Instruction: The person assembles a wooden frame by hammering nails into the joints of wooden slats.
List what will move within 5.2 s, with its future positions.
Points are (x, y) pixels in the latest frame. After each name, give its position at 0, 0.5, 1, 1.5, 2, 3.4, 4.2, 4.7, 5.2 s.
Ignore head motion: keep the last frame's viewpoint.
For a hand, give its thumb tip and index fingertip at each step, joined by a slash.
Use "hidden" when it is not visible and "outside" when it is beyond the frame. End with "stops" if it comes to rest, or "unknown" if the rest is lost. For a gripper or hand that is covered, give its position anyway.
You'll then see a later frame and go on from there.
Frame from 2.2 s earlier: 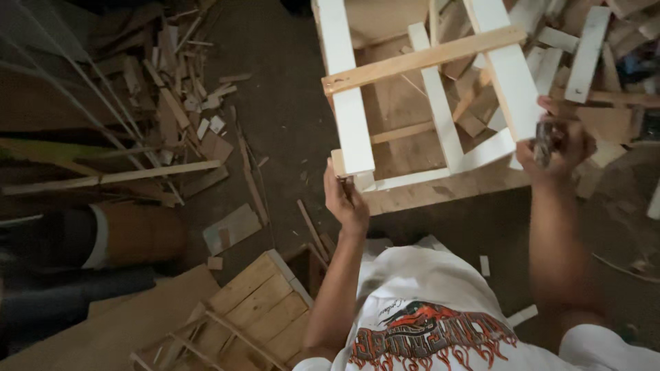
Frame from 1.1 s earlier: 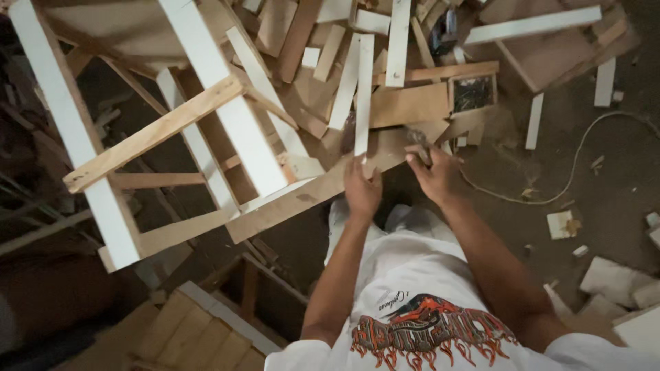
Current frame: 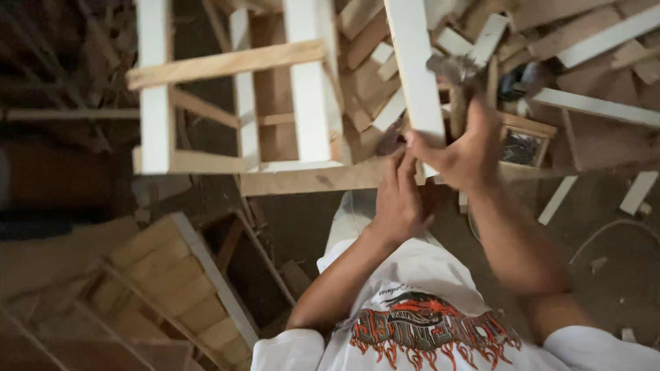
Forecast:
claw hammer: (457, 85) (306, 133) (331, 117) (372, 122) (374, 107) (398, 118) (459, 169) (487, 161) (491, 141)
white wooden slat: (415, 72) (246, 136) (233, 142) (230, 141) (230, 139) (241, 141) (227, 128) stops
left hand: (430, 192)/(410, 151) (138, 162)/(130, 143) (132, 154)/(125, 141) (129, 162)/(124, 153) (140, 168)/(124, 155) (156, 167)/(140, 153) (398, 179)/(401, 175) (416, 161)/(416, 158) (434, 144)/(433, 130)
right hand: (411, 133)/(442, 89) (333, 158)/(297, 120) (336, 153)/(328, 94) (335, 144)/(350, 116) (332, 135)/(346, 114) (354, 139)/(366, 119) (437, 175)/(440, 169) (467, 169)/(471, 163) (480, 147)/(496, 131)

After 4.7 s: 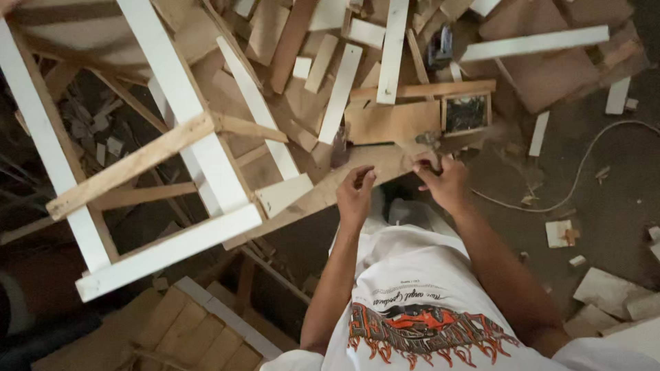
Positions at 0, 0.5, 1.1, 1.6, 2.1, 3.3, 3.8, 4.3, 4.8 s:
claw hammer: (431, 149) (430, 125) (474, 70) (461, 61) (466, 113) (448, 112) (417, 99) (359, 149) (301, 192)
white wooden slat: (170, 253) (170, 253) (170, 253) (170, 253) (170, 253) (170, 253) (170, 253) (193, 264) (193, 272)
small metal nail: hidden hidden hidden hidden hidden hidden hidden (335, 177) (278, 215)
left hand: (370, 173)/(370, 168) (381, 147)/(374, 134) (392, 96)/(372, 79) (408, 98)/(385, 82) (442, 138)/(436, 126) (437, 132)/(438, 121) (403, 168)/(398, 160) (288, 243)/(253, 232) (276, 248)/(253, 228)
right hand: (416, 165)/(419, 156) (423, 135)/(430, 114) (469, 84)/(478, 66) (451, 73)/(462, 54) (467, 127)/(486, 118) (455, 119)/(463, 111) (411, 127)/(412, 122) (344, 181)/(342, 173) (288, 215)/(290, 211)

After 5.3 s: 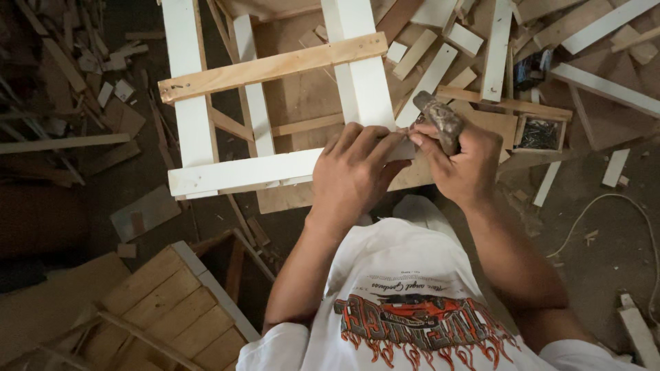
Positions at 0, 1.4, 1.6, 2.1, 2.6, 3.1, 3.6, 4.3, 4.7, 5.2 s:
claw hammer: (441, 122) (436, 136) (435, 137) (440, 140) (442, 136) (482, 105) (456, 125) (447, 130) (430, 136) (442, 131)
small metal nail: (406, 132) hidden hidden hidden hidden (427, 141) (413, 140) (407, 144) hidden hidden
left hand: (404, 164)/(404, 132) (404, 165)/(407, 132) (406, 162)/(408, 128) (410, 164)/(408, 128) (412, 158)/(418, 128) (418, 144)/(422, 136) (413, 151)/(415, 135) (408, 152)/(394, 137) (410, 151)/(397, 129) (406, 159)/(407, 128)
right hand: (415, 132)/(420, 121) (416, 139)/(425, 134) (418, 140)/(430, 138) (421, 141)/(432, 142) (422, 143)/(434, 139) (471, 130)/(458, 119) (465, 150)/(464, 128) (470, 154)/(467, 144) (458, 161)/(456, 143) (461, 158)/(459, 124)

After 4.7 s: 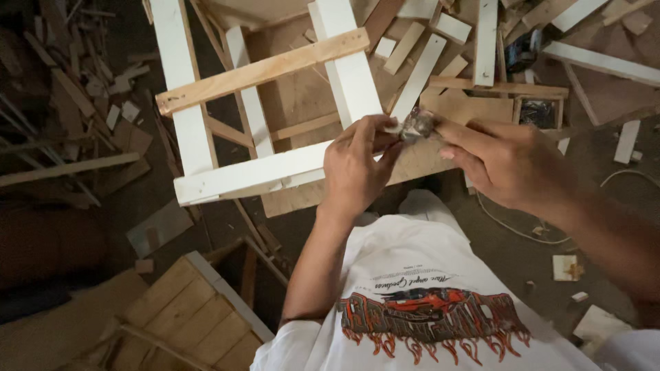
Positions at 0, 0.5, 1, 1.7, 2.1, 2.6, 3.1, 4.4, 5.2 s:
claw hammer: (423, 127) (433, 120) (435, 125) (446, 116) (427, 118) (416, 156) (423, 139) (409, 113) (417, 136)
white wooden slat: (288, 165) (289, 164) (288, 163) (288, 162) (291, 160) (301, 155) (294, 160) (282, 170) (283, 169)
left hand: (404, 144)/(389, 123) (402, 151)/(399, 121) (400, 154)/(398, 120) (399, 154)/(400, 124) (394, 154)/(398, 126) (395, 152)/(399, 120) (391, 154)/(388, 119) stops
right hand: (452, 148)/(449, 131) (455, 146)/(450, 112) (445, 158)/(439, 134) (454, 144)/(453, 118) (411, 148)/(411, 146) (394, 169)/(409, 180) (425, 156)/(418, 161) (417, 132)/(423, 133) (439, 166)/(436, 140)

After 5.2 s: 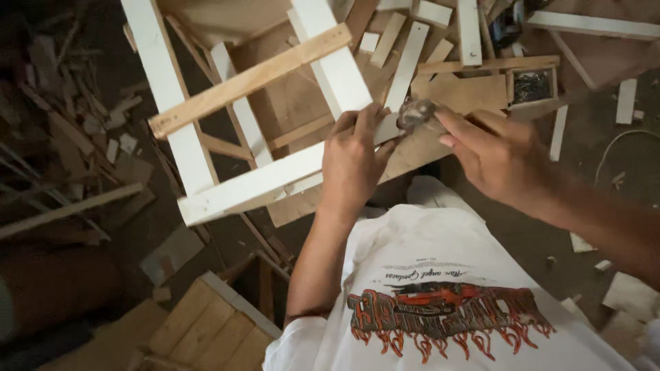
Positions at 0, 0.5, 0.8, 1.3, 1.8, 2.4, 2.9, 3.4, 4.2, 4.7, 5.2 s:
claw hammer: (421, 115) (422, 116) (427, 108) (445, 103) (436, 103) (426, 122) (427, 117) (424, 118) (459, 85) (420, 116) (488, 80)
left hand: (395, 142)/(380, 109) (398, 142)/(382, 111) (396, 144)/(382, 111) (395, 141)/(380, 106) (392, 143)/(380, 107) (392, 145)/(380, 108) (389, 146)/(373, 106) (386, 144)/(369, 107) (386, 146)/(371, 108) (374, 153)/(365, 119) (378, 155)/(368, 117)
right hand: (448, 143)/(441, 116) (447, 140)/(436, 113) (450, 139)/(444, 110) (477, 136)/(467, 124) (471, 125)/(455, 121) (450, 145)/(437, 123) (455, 140)/(442, 119) (465, 136)/(447, 135) (469, 117)/(474, 107) (449, 138)/(445, 113) (499, 106)/(483, 87)

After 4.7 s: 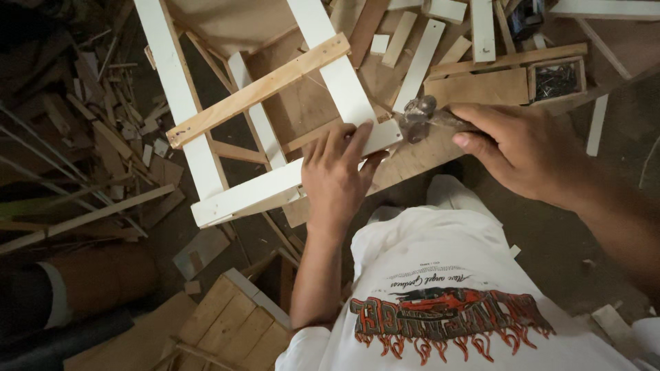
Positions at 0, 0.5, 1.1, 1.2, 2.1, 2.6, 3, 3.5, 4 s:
claw hammer: (428, 116) (494, 80) (413, 119) (431, 99) (407, 122) (406, 121) (436, 83) (418, 105) (419, 111)
left hand: (382, 156)/(369, 122) (385, 158)/(372, 120) (381, 152)/(371, 115) (380, 153)/(370, 115) (376, 153)/(367, 117) (377, 149)/(366, 113) (374, 151)/(363, 117) (376, 154)/(364, 116) (370, 150)/(362, 114)
right hand: (458, 139)/(455, 112) (508, 106)/(488, 87) (448, 139)/(426, 117) (467, 130)/(452, 120) (445, 139)/(418, 119) (445, 141)/(415, 116) (465, 114)/(452, 82) (458, 121)/(435, 106) (471, 131)/(437, 111)

